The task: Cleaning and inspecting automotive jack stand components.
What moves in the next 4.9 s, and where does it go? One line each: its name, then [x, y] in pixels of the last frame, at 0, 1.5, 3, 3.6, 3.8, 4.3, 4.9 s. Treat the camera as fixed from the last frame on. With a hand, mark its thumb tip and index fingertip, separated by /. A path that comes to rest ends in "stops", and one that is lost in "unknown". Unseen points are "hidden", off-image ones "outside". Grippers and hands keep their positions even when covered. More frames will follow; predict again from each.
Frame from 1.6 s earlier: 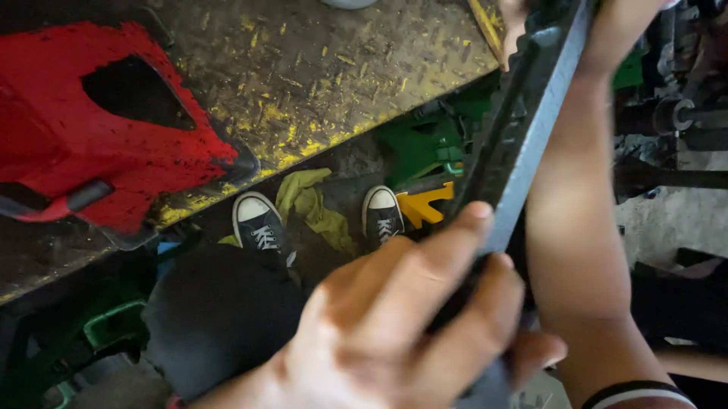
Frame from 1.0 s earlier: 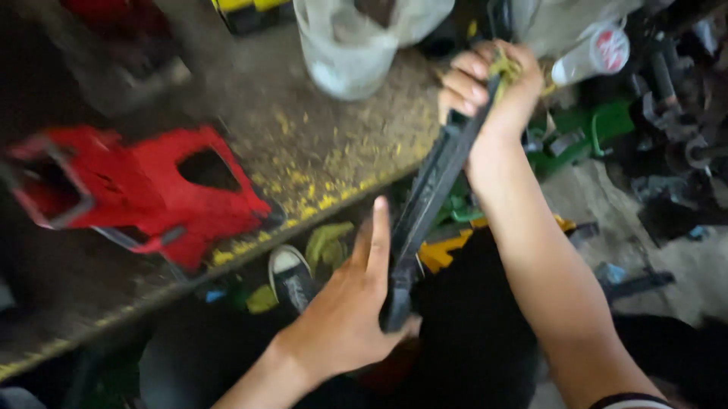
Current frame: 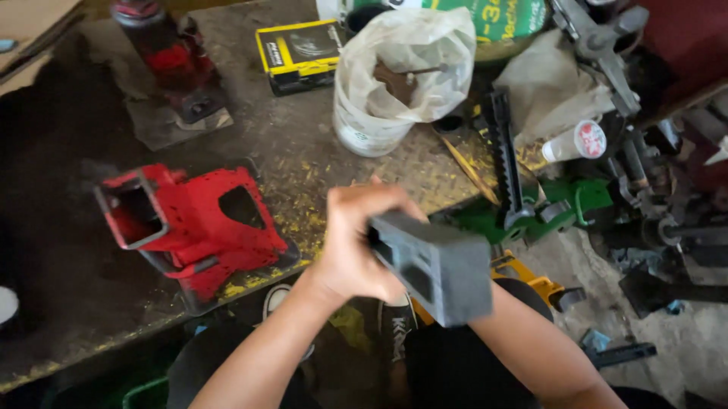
dark gray jack stand ratchet bar: [419, 259] [389, 228] [353, 186] [350, 182] [350, 182] [352, 179] [361, 198]
left hand: [423, 257]/[408, 223] [408, 233]/[396, 231] [386, 173]/[384, 167] [384, 170]/[379, 164] [389, 173]/[383, 164] [395, 177]/[391, 159] [363, 174]/[369, 152]
right hand: [410, 211]/[394, 202] [389, 167]/[375, 171] [370, 179]/[362, 162] [368, 175]/[356, 152] [364, 181]/[350, 163] [370, 178]/[354, 166] [368, 181]/[373, 187]

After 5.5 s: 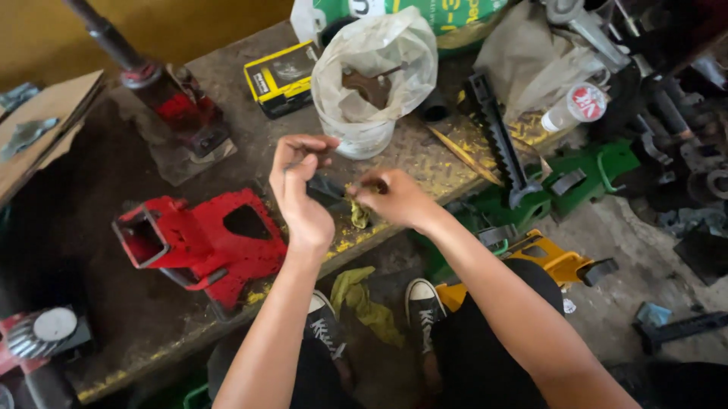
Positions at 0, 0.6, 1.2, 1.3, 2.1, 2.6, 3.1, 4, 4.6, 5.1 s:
dark gray jack stand ratchet bar: [324, 189] [322, 185] [321, 184] [320, 184] [334, 189] [325, 177] [339, 194] [334, 191] [334, 192] [323, 187]
yellow and blue rag bunch: [359, 207] [349, 201] [352, 206] [351, 202] [360, 188] [359, 162] [368, 196] [380, 176] [377, 207] [374, 209]
left hand: [306, 161]/[318, 149] [307, 162]/[319, 152] [302, 161]/[315, 153] [303, 161]/[315, 153] [323, 161]/[331, 148] [344, 172]/[346, 141] [328, 170]/[355, 142] [319, 168]/[350, 139] [314, 175]/[344, 169] [300, 165]/[326, 163]
right hand: [351, 196]/[360, 188] [362, 202]/[349, 184] [354, 201]/[343, 189] [347, 200]/[341, 183] [353, 189]/[348, 175] [368, 171]/[367, 151] [373, 209]/[367, 189] [380, 188]/[376, 167] [373, 203]/[370, 189] [371, 204]/[368, 193]

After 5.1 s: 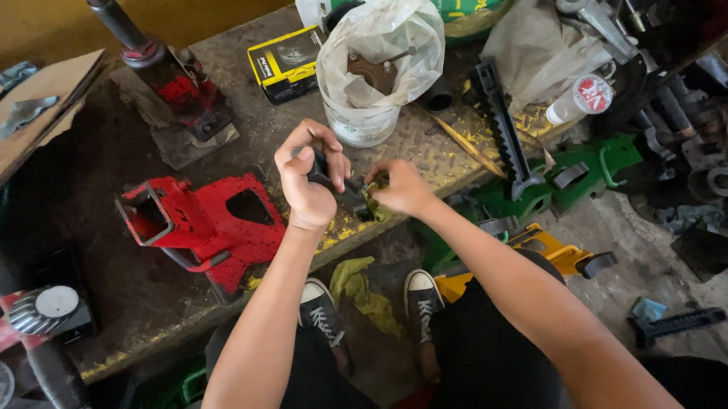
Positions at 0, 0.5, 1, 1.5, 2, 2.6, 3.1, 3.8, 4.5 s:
dark gray jack stand ratchet bar: [328, 174] [326, 180] [323, 183] [311, 175] [327, 178] [314, 175] [322, 176] [322, 175] [311, 176]
yellow and blue rag bunch: [377, 199] [371, 187] [377, 199] [370, 197] [365, 173] [349, 187] [358, 179] [356, 197] [346, 191]
left hand: [304, 149]/[330, 149] [297, 151]/[323, 150] [249, 142]/[271, 142] [253, 128]/[263, 133] [307, 120]/[317, 127] [270, 120]/[288, 142] [292, 126]/[308, 148] [325, 140]/[335, 159] [305, 142]/[321, 158]
right hand: [373, 194]/[370, 183] [372, 194]/[367, 186] [397, 216]/[381, 200] [374, 210]/[378, 202] [362, 193]/[360, 168] [353, 193]/[353, 169] [355, 184]/[354, 178] [352, 190]/[352, 183] [344, 184]/[347, 177]

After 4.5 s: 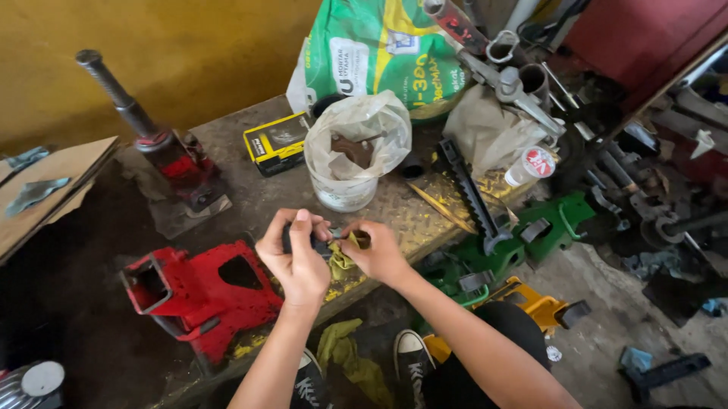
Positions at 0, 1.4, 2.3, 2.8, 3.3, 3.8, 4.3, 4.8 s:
dark gray jack stand ratchet bar: [307, 241] [321, 234] [326, 242] [326, 242] [322, 241] [317, 240] [339, 234] [334, 245]
yellow and blue rag bunch: [341, 252] [347, 252] [347, 249] [339, 243] [338, 241] [336, 235] [347, 231] [351, 250]
left hand: [302, 212]/[316, 225] [316, 209]/[334, 210] [316, 215]/[341, 213] [316, 214]/[339, 216] [309, 211]/[333, 208] [299, 209]/[327, 207] [318, 214]/[342, 216] [324, 216]/[347, 220]
right hand: [340, 246]/[342, 239] [341, 254]/[335, 236] [343, 254]/[344, 230] [345, 249]/[339, 241] [347, 241]/[339, 229] [340, 255]/[339, 230] [337, 239]/[339, 229] [337, 248]/[330, 228]

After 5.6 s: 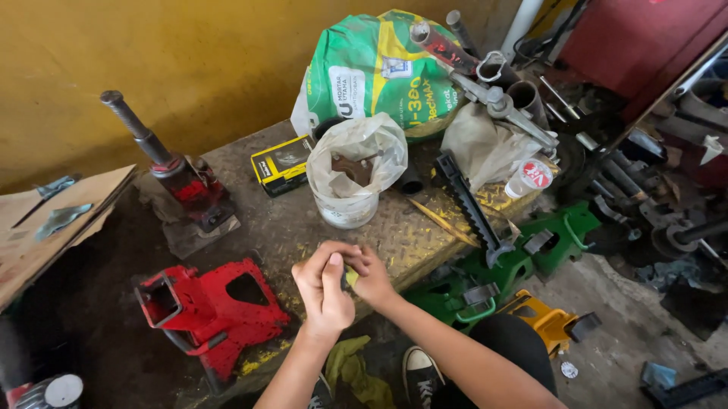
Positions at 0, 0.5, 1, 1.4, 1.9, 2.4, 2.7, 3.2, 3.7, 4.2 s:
dark gray jack stand ratchet bar: [342, 278] [330, 266] [331, 263] [321, 267] [320, 266] [323, 269] [324, 264] [336, 259] stops
left hand: [333, 252]/[354, 252] [316, 243]/[340, 243] [321, 248]/[340, 232] [310, 248]/[333, 237] [303, 252]/[328, 241] [318, 251]/[342, 234] [319, 245]/[346, 230] [320, 247]/[349, 237] [322, 247]/[351, 236] [327, 243]/[352, 228]
right hand: [343, 267]/[344, 254] [348, 265]/[347, 255] [351, 261]/[354, 249] [344, 282]/[345, 260] [348, 278]/[346, 260] [354, 270]/[351, 255] [352, 277]/[344, 262] [341, 301]/[337, 274] [346, 281]/[340, 258] [355, 269]/[350, 251]

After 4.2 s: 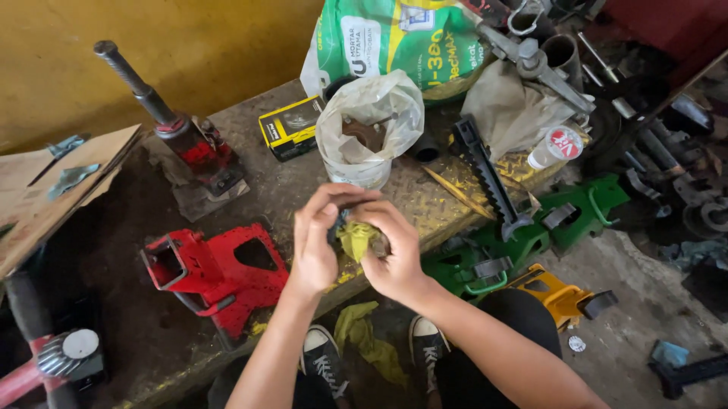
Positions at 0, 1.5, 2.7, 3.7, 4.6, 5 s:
dark gray jack stand ratchet bar: [337, 229] [308, 240] [312, 240] [361, 269] [360, 288] [385, 294]
yellow and blue rag bunch: [357, 237] [353, 228] [362, 239] [351, 220] [359, 221] [356, 226]
left hand: [331, 209]/[359, 194] [299, 229]/[327, 227] [299, 242]/[324, 238] [387, 301]/[384, 293] [403, 361]/[396, 344] outside
right hand: [360, 237]/[355, 219] [357, 231]/[350, 215] [362, 243]/[361, 232] [350, 222]/[346, 209] [356, 214]/[371, 227] [360, 201]/[356, 226]

